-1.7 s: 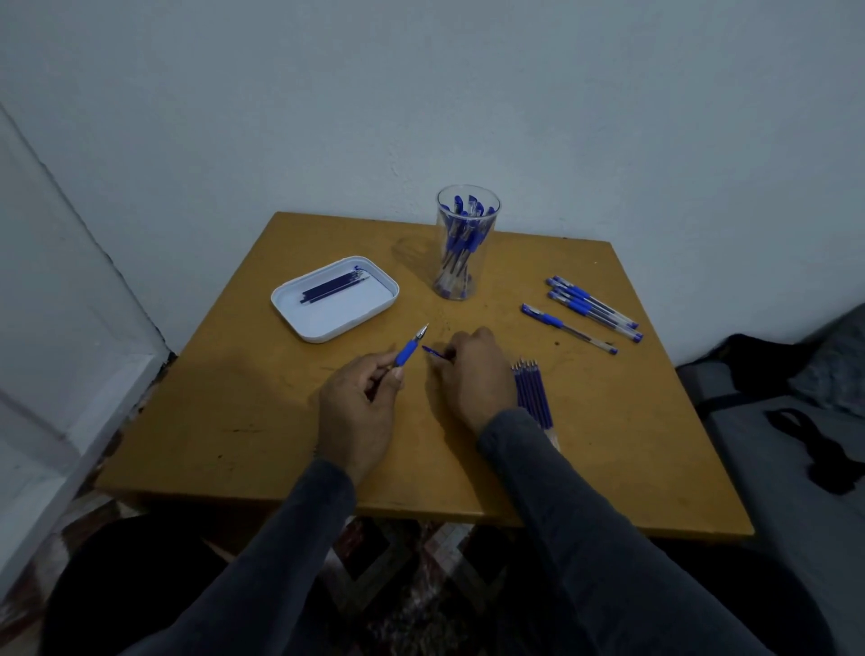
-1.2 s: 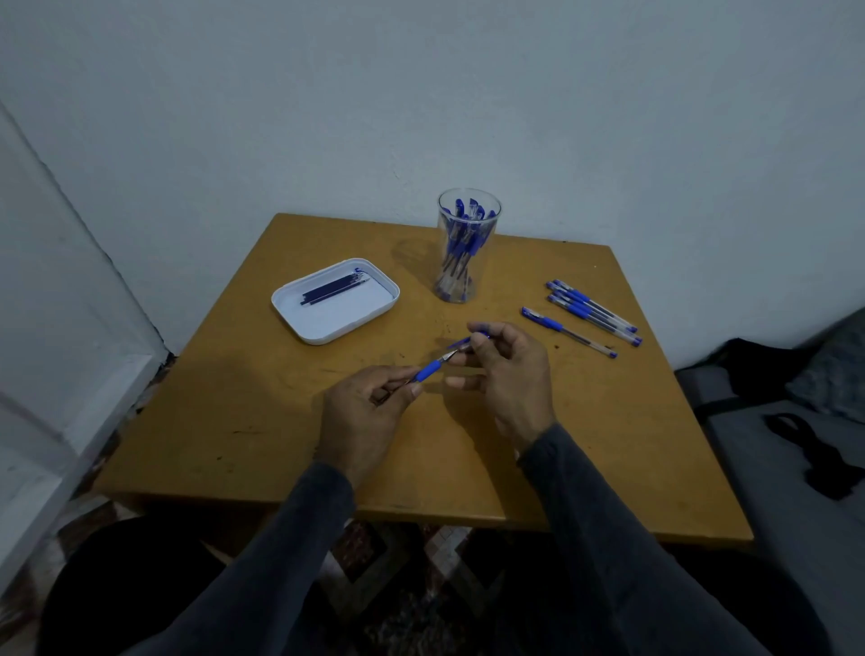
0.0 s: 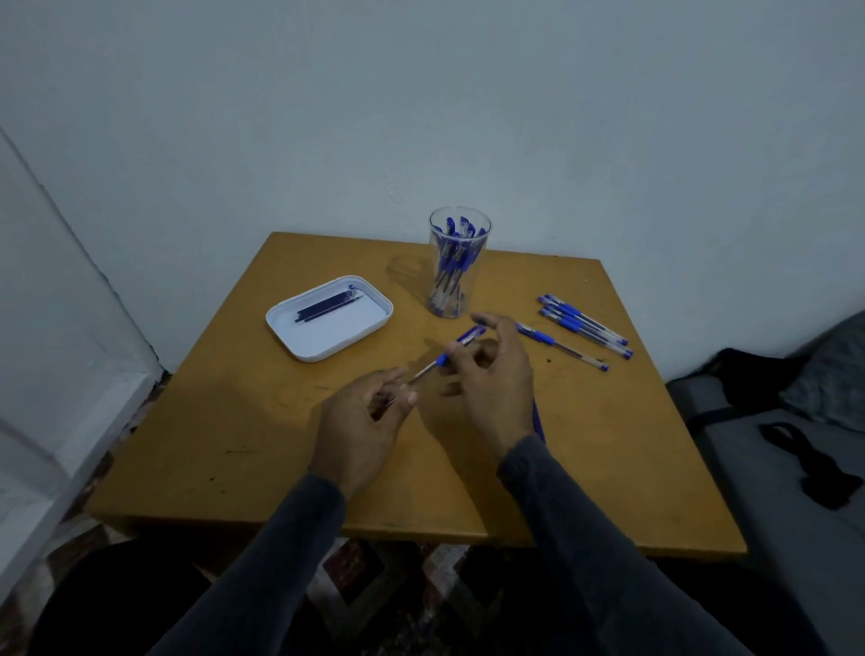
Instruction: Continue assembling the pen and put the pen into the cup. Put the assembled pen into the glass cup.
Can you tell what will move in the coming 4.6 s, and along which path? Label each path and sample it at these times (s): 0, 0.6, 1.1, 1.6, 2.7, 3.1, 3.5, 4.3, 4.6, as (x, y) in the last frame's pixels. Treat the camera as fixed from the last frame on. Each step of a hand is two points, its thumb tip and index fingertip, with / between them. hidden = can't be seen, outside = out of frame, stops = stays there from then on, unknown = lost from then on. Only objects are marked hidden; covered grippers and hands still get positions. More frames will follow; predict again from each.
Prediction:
blue gel pen: (435, 364) (502, 196) (453, 241) hidden hidden hidden hidden hidden hidden
blue pen cap: (469, 335) (534, 179) (462, 212) hidden hidden hidden hidden hidden hidden
blue gel pen: (562, 348) hidden hidden hidden (515, 336) (415, 389) (408, 408) stops
blue pen cap: (528, 331) hidden hidden hidden hidden (445, 358) (443, 387) (444, 396) (455, 376)
left hand: (412, 393)/(404, 362) (450, 357)/(444, 322) (448, 357)/(445, 334) (447, 358)/(444, 338) (428, 361)/(433, 357) (413, 378)/(415, 378) (411, 410)/(415, 400) (409, 410)/(421, 409) (408, 404)/(419, 395)
right hand: (453, 342)/(471, 314) (523, 185)/(539, 163) (462, 206)/(461, 204) (525, 279)/(521, 278) (469, 301)/(463, 300) (428, 362)/(440, 358) (430, 392)/(431, 388) (436, 396)/(434, 392) (454, 373)/(450, 375)

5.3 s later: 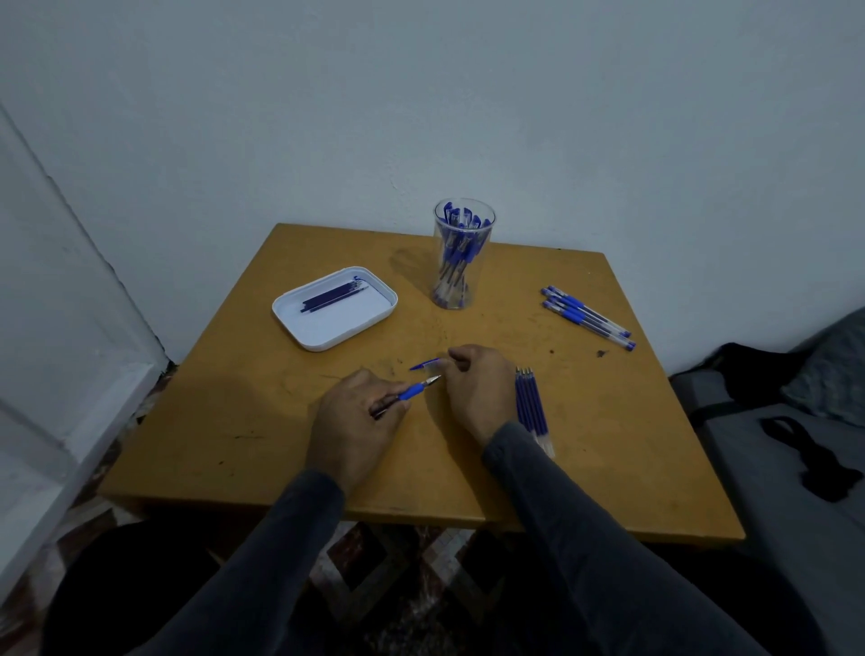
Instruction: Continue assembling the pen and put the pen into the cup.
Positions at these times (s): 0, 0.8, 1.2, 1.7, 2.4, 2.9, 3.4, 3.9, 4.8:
blue gel pen: (397, 398) (403, 401) (404, 401) (403, 399) (394, 386) (398, 384) (400, 386) (400, 387) (336, 345)
blue ink refill: hidden hidden hidden hidden hidden (424, 362) (523, 376) (540, 407) hidden
left hand: (405, 399)/(409, 377) (409, 400)/(415, 383) (408, 399)/(414, 382) (408, 398)/(414, 382) (396, 386)/(400, 369) (399, 386)/(404, 360) (394, 389)/(404, 363) (396, 390)/(407, 366) (332, 350)/(336, 330)
right hand: (450, 355)/(447, 354) (435, 383)/(437, 382) (441, 379)/(441, 389) (447, 381)/(439, 377) (437, 371)/(436, 366) (433, 361)/(424, 361) (545, 322)/(534, 329) (541, 374)/(541, 387) (447, 328)/(447, 330)

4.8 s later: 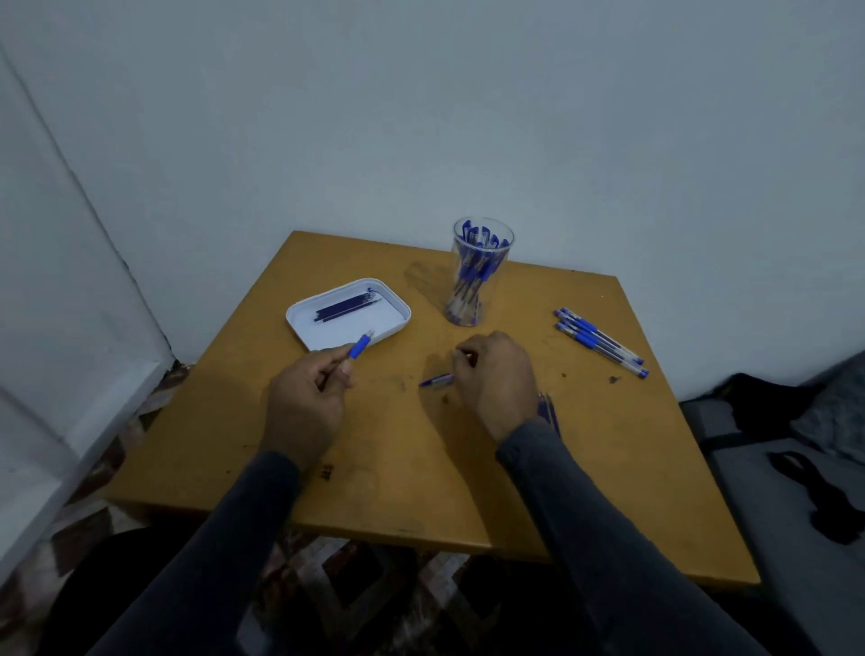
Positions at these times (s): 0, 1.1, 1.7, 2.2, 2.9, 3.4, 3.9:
blue gel pen: (347, 357) (257, 337) (396, 379) (422, 400) (424, 406) (420, 400) (418, 399)
blue ink refill: hidden (329, 307) (462, 325) (511, 354) (489, 370) (449, 381) hidden
left hand: (344, 361)/(349, 341) (251, 338)/(259, 325) (390, 381)/(398, 361) (416, 407)/(429, 388) (420, 410)/(435, 387) (414, 405)/(429, 385) (414, 404)/(429, 381)
right hand: (459, 345)/(458, 346) (335, 301)/(322, 297) (451, 351)/(448, 347) (489, 365)/(479, 366) (469, 378)/(462, 378) (495, 363)/(477, 375) (457, 382)/(451, 383)

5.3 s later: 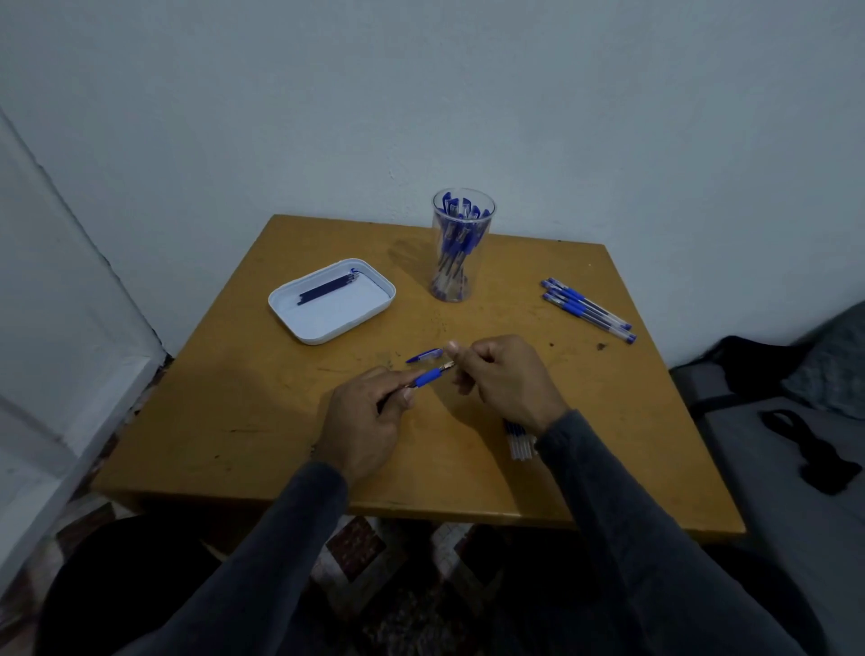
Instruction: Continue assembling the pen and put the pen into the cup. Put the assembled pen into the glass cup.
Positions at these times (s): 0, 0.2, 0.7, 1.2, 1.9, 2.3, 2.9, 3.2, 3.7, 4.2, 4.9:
blue gel pen: (411, 385) (411, 385) (397, 369) (385, 362) (409, 378) (414, 383) (416, 383) (483, 260) (479, 187) (461, 233) hidden
blue pen cap: (426, 354) (426, 354) (429, 353) (432, 352) (463, 344) (457, 356) (456, 357) (515, 237) (498, 154) hidden hidden
small metal pen tip: (447, 367) (449, 366) (430, 347) (413, 329) (443, 359) hidden hidden hidden hidden hidden hidden
left hand: (407, 386)/(424, 363) (408, 388)/(423, 365) (393, 376)/(400, 353) (381, 370)/(385, 344) (407, 386)/(412, 367) (411, 390)/(418, 369) (415, 390)/(421, 371) (421, 378)/(418, 339) (446, 340)/(450, 320) stops
right hand: (445, 347)/(452, 377) (447, 364)/(443, 366) (437, 339)/(439, 356) (426, 353)/(428, 348) (458, 348)/(447, 341) (448, 358)/(454, 351) (440, 362)/(452, 346) (499, 247)/(516, 218) (494, 167)/(497, 138) (470, 192)/(473, 192) (570, 311)/(574, 295)

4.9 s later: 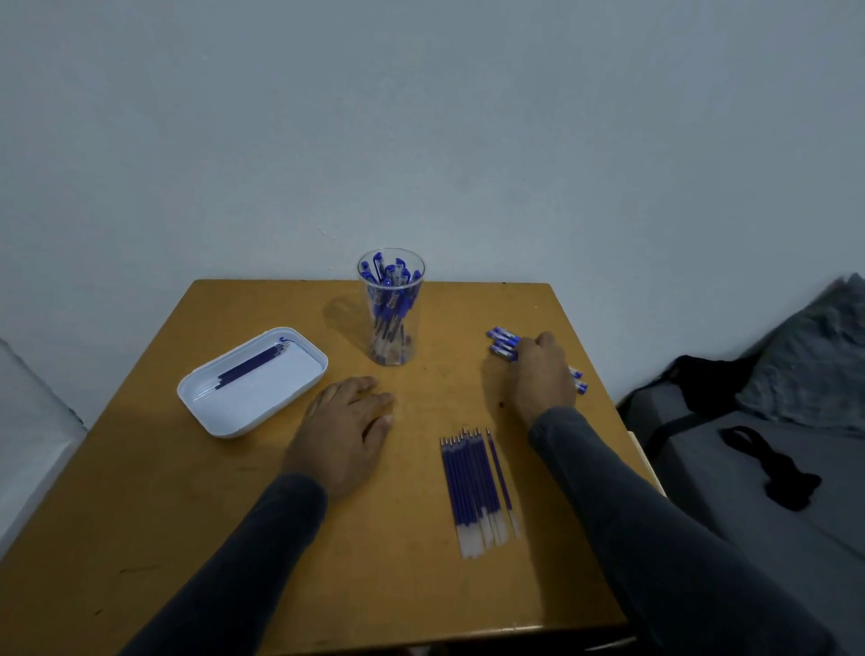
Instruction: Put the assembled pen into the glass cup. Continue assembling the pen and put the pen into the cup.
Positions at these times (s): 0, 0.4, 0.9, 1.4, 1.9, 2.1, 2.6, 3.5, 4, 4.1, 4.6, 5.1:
blue gel pen: (535, 369) (536, 374) (505, 367) (360, 465) (342, 496) (340, 500) (334, 500) (325, 501) (338, 507) stops
blue pen cap: (501, 352) (501, 354) (470, 340) (396, 420) (381, 454) (383, 460) (394, 453) (379, 448) stops
left hand: (387, 411)/(389, 388) (387, 411)/(390, 388) (375, 418)/(379, 412) (336, 440)/(351, 454) (353, 489)/(362, 486) (356, 491)/(364, 497) (350, 492)/(363, 483) (346, 496)/(342, 459) (349, 499)/(355, 486) stops
right hand: (517, 365)/(520, 347) (517, 360)/(523, 342) (477, 352)/(474, 334) (377, 430)/(385, 421) (367, 459)/(364, 462) (369, 464)/(364, 465) (387, 450)/(380, 452) (388, 422)/(386, 440) (377, 469)/(379, 475) (380, 476)/(374, 468) (380, 475)/(368, 444) (374, 458)/(379, 470)

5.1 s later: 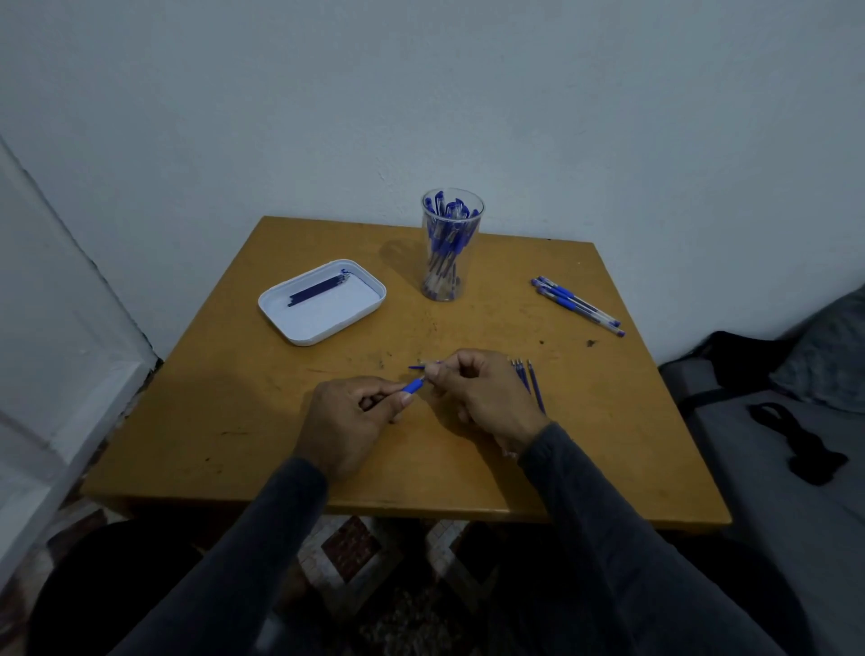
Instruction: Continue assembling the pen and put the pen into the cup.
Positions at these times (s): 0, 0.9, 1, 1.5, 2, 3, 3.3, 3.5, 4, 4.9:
blue gel pen: (399, 394) (396, 390) (396, 389) (397, 386) (397, 389) (399, 386) (399, 386) (390, 373) (245, 318) (221, 323)
blue ink refill: hidden (422, 371) (422, 372) (422, 366) (503, 340) (538, 404) (537, 404) (524, 402) hidden hidden
left hand: (405, 394)/(407, 387) (402, 389)/(406, 384) (401, 389)/(407, 382) (403, 388)/(407, 370) (402, 386)/(408, 372) (404, 385)/(408, 372) (401, 383)/(407, 371) (394, 369)/(400, 358) (245, 315)/(249, 303) (220, 318)/(224, 305)
right hand: (431, 365)/(433, 378) (433, 375)/(438, 372) (434, 376)/(437, 372) (427, 364)/(417, 369) (537, 307)/(520, 309) (534, 369)/(533, 388) (530, 368)/(531, 385) (523, 359)/(525, 379) (345, 301)/(333, 292) (302, 294)/(288, 292)

